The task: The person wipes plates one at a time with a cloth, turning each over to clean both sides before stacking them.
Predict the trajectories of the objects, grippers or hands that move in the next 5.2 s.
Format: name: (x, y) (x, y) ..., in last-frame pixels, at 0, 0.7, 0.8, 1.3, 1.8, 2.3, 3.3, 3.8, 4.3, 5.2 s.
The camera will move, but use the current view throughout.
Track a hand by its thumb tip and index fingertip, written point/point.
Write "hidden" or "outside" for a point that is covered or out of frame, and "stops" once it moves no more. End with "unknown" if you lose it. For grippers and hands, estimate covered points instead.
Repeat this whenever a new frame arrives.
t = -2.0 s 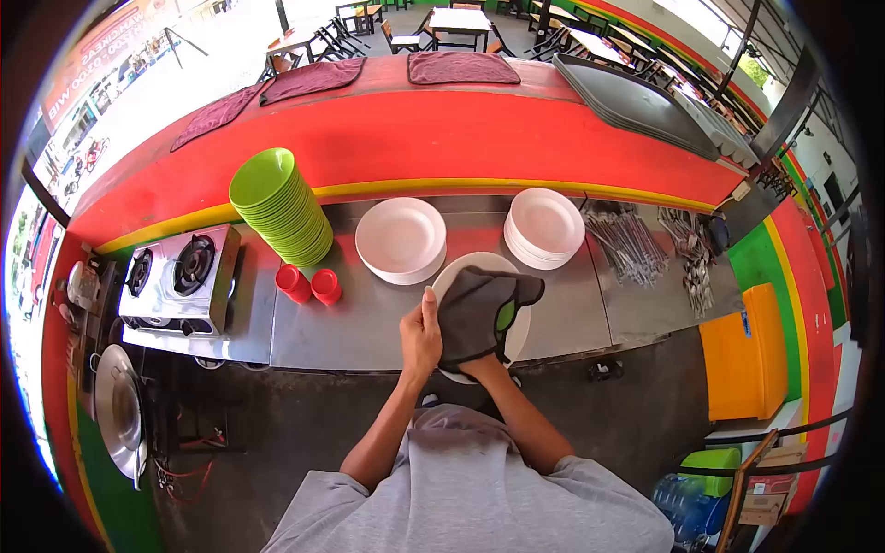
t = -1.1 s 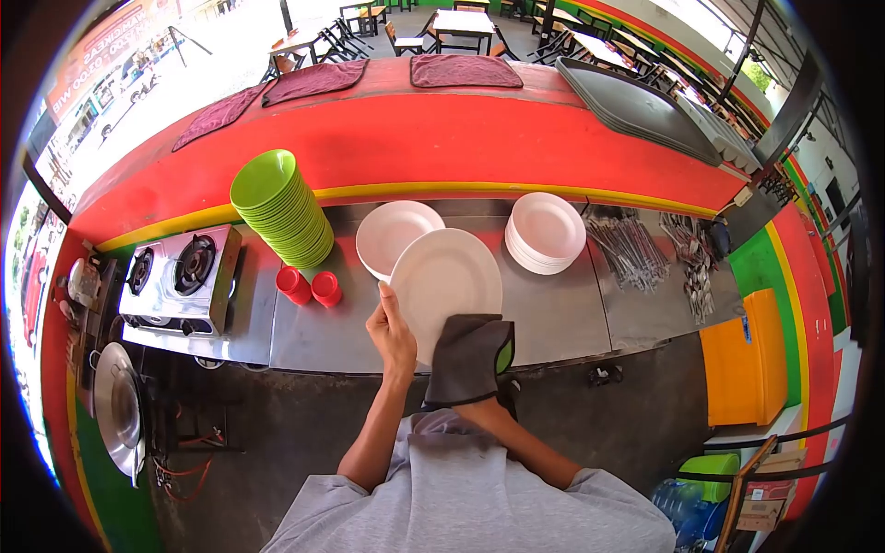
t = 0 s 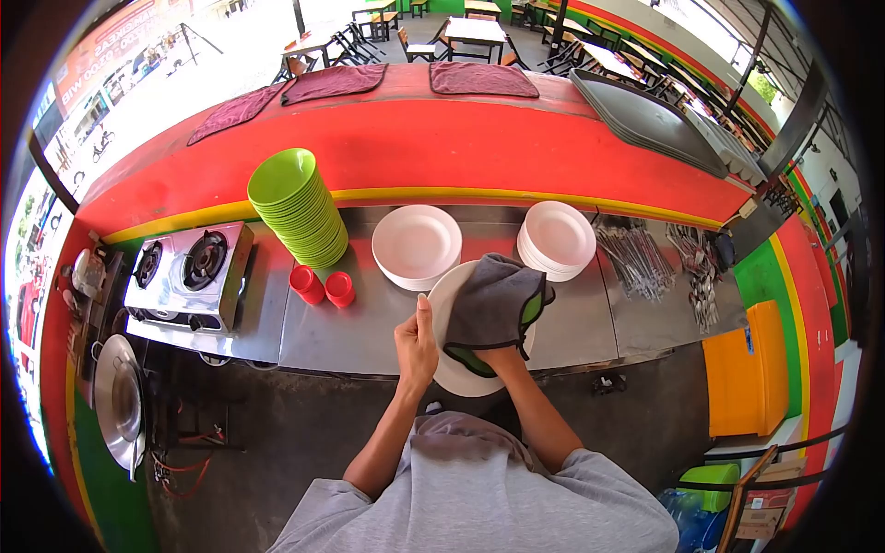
white plate: (478, 328) (466, 327) (465, 339) (477, 349) (464, 292) (477, 322) (456, 278) (455, 294) (457, 302) (464, 302)
gray and green cloth: (495, 307) (521, 325) (521, 322) (528, 321) (500, 341) (538, 321) (499, 324) (548, 309) (577, 338) (495, 309)
left hand: (421, 298)/(427, 337) (415, 291)/(410, 330) (428, 295)/(415, 332) (447, 305)/(431, 339) (387, 288)/(406, 320) (433, 290)/(438, 306) (392, 288)/(419, 297) (387, 283)/(407, 283) (388, 288)/(407, 282) (406, 285)/(421, 307)
right hand: (459, 326)/(463, 297) (500, 309)/(513, 291) (499, 307)/(509, 290) (501, 315)/(509, 288) (494, 332)/(507, 318) (521, 319)/(526, 299) (486, 310)/(505, 297) (555, 309)/(556, 291) (579, 311)/(583, 290) (462, 335)/(467, 305)

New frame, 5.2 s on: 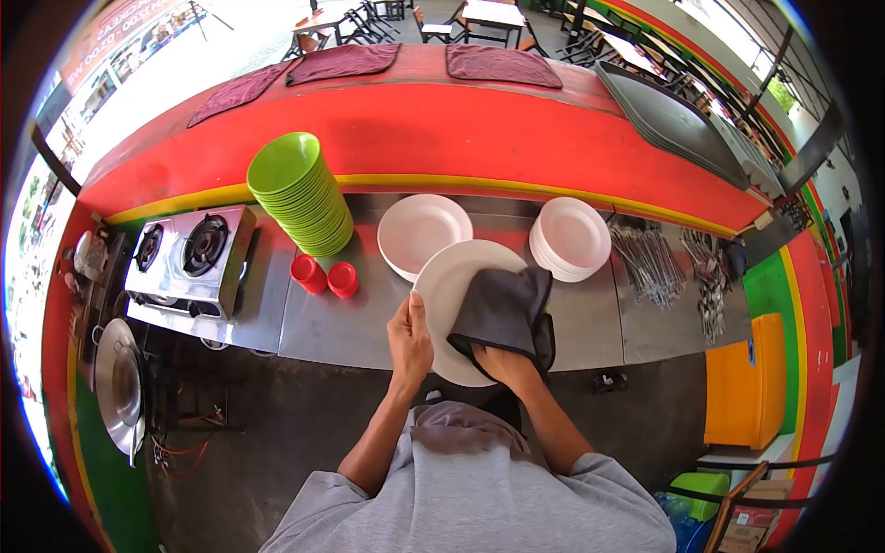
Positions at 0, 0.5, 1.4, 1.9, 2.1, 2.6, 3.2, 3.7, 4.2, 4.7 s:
white plate: (473, 312) (488, 320) (462, 330) (513, 357) (510, 352) (502, 337) (502, 335) (492, 318) (494, 350) (483, 358)
gray and green cloth: (505, 317) (500, 322) (594, 353) (599, 352) (570, 355) (568, 317) (549, 330) (541, 344) (545, 324) (521, 328)
left hand: (412, 293)/(427, 315) (435, 297)/(448, 306) (391, 302)/(415, 303) (417, 313)/(455, 302) (431, 354)/(468, 341) (456, 316)/(449, 347) (464, 315)/(446, 345) (439, 303)/(443, 339) (459, 312)/(452, 349) (446, 317)/(444, 356)
right hand: (468, 341)/(476, 311) (463, 354)/(467, 328) (592, 333)/(594, 325) (577, 346)/(566, 341) (565, 336)/(571, 327) (525, 328)/(547, 306) (536, 342)/(541, 324) (519, 355)/(530, 336) (512, 347)/(521, 327) (508, 340)/(513, 322)

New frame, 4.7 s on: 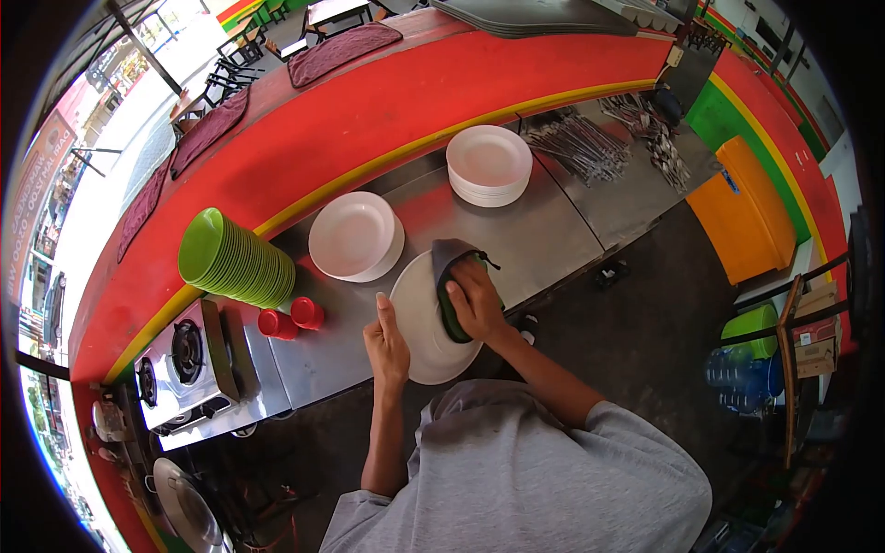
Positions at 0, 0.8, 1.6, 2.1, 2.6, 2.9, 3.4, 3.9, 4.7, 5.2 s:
white plate: (436, 317) (414, 291) (417, 286) (427, 303) (429, 307) (435, 316) (450, 318) (476, 272) (539, 227) (527, 218)
gray and green cloth: (455, 271) (466, 273) (434, 288) (440, 261) (446, 260) (433, 273) (447, 271) (508, 264) (583, 185) (588, 182)
left hand: (379, 298)/(400, 333) (347, 297)/(371, 331) (351, 283)/(395, 283) (369, 294)/(401, 310) (372, 298)/(404, 318) (384, 297)/(413, 320) (403, 294)/(417, 329) (423, 273)/(442, 303) (513, 216)/(491, 199) (510, 217)/(491, 210)
right hand: (448, 288)/(445, 269) (457, 292)/(460, 261) (407, 339)/(397, 322) (407, 300)/(405, 267) (427, 287)/(426, 255) (427, 307)/(421, 281) (450, 280)/(444, 258) (514, 254)/(511, 238) (592, 186)/(572, 175) (585, 175)/(573, 166)

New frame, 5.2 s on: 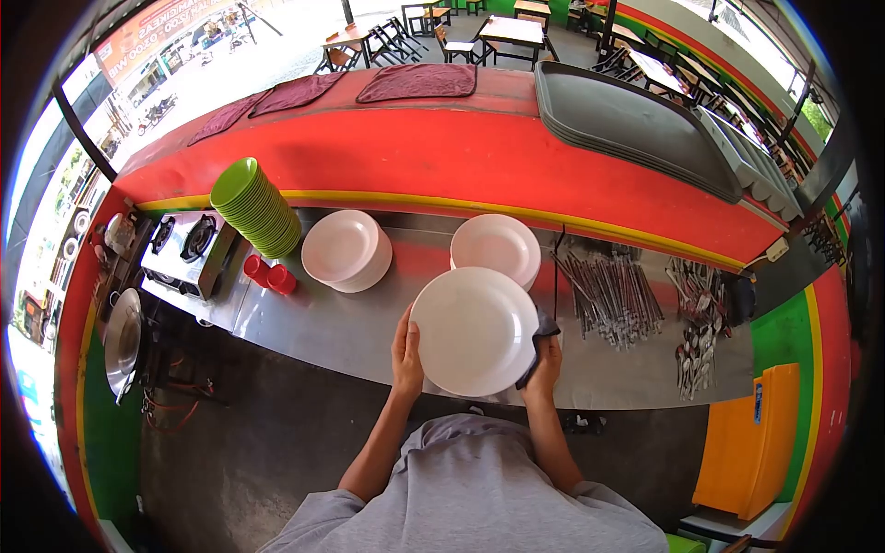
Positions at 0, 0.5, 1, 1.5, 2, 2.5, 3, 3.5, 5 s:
white plate: (473, 332) (417, 299) (364, 280) (349, 262) (351, 249) (337, 243) stops
gray and green cloth: (541, 340) (475, 316) (403, 288) (376, 279) (377, 276) (391, 232) (408, 337) (459, 344) (538, 288)
left hand: (413, 324)/(415, 305) (365, 321)/(359, 307) (324, 303)/(315, 298) (314, 281)/(302, 279) (325, 270)/(303, 271) (297, 263)/(294, 261) (332, 255)/(343, 250) (426, 293)/(428, 304) (451, 230)/(455, 231)
right hand: (541, 331)/(539, 315) (473, 311)/(468, 295) (399, 280)/(395, 271) (363, 262)/(373, 257) (359, 265)/(369, 265) (407, 230)/(396, 218) (411, 340)/(416, 332) (468, 338)/(472, 332) (532, 243)/(542, 237)

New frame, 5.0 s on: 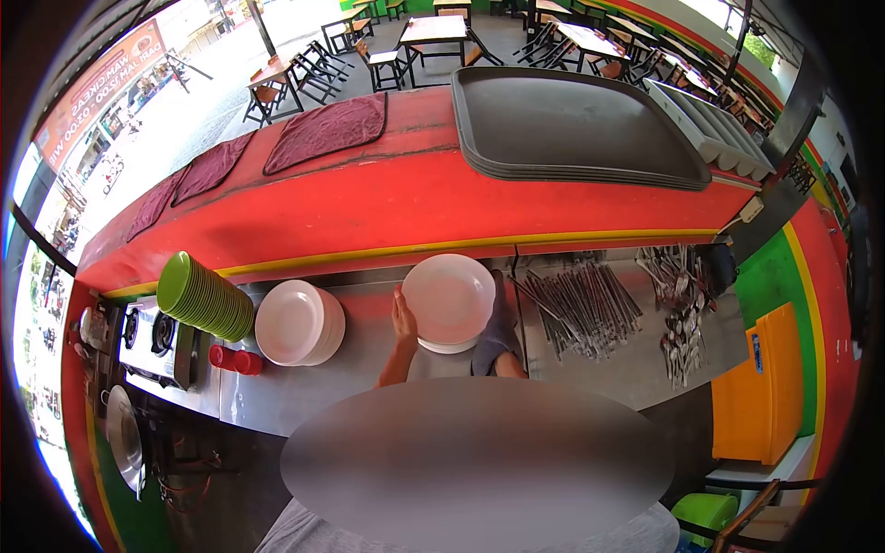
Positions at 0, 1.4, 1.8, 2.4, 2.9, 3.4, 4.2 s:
white plate: (448, 299) (429, 360) (439, 383) (431, 402) (447, 414) (433, 425) (430, 401)
gray and green cloth: (496, 335) (523, 382) (445, 399) (455, 394) (448, 412) (441, 392) (496, 397)
left hand: (394, 289)/(401, 284) (372, 360)/(385, 350) (378, 381)/(398, 370) (367, 407)/(389, 397) (378, 411)/(402, 400) (360, 420)/(381, 441) (358, 412)/(375, 435)
right hand: (480, 290)/(491, 277) (498, 391)/(508, 369) (434, 418)/(439, 392) (435, 406)/(443, 373) (423, 433)/(423, 406) (412, 419)/(404, 394) (476, 400)/(481, 378)

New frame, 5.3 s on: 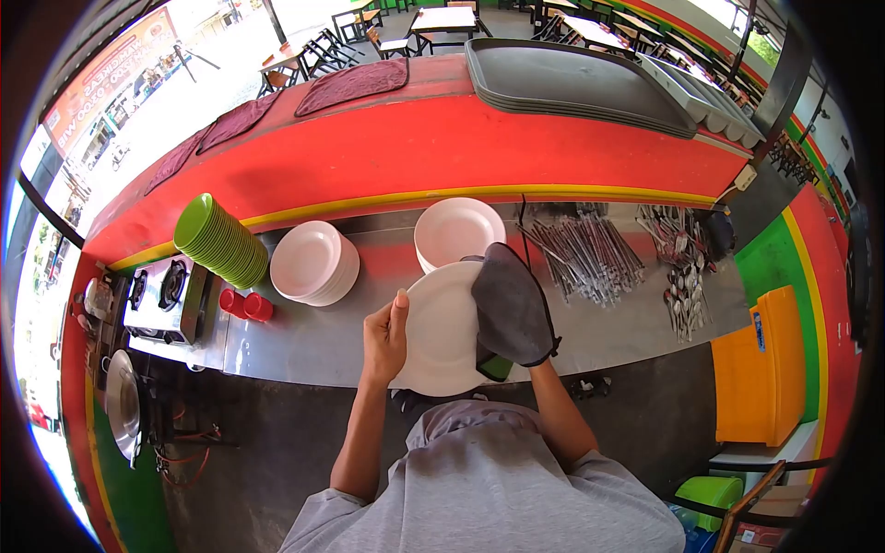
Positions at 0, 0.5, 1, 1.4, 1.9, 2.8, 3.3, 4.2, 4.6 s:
white plate: (449, 329) (461, 320) (468, 370) (452, 347) (465, 315) (458, 350) (455, 317) (449, 346) (458, 333)
gray and green cloth: (513, 308) (527, 321) (508, 329) (516, 322) (526, 332) (515, 320) (516, 337) (481, 323) (450, 346)
left hand: (401, 294)/(397, 328) (406, 292)/(416, 296) (462, 319)/(455, 326) (426, 306)/(428, 318) (407, 298)/(415, 320) (433, 308)/(434, 312) (395, 300)/(410, 305) (406, 308)/(417, 322) (393, 312)/(406, 315)
right hand: (489, 314)/(489, 307) (503, 318)/(504, 312) (478, 327)/(481, 318) (490, 318)/(489, 303) (506, 330)/(507, 315) (497, 315)/(496, 292) (493, 327)/(496, 303) (454, 336)/(455, 306) (430, 383)/(425, 355)

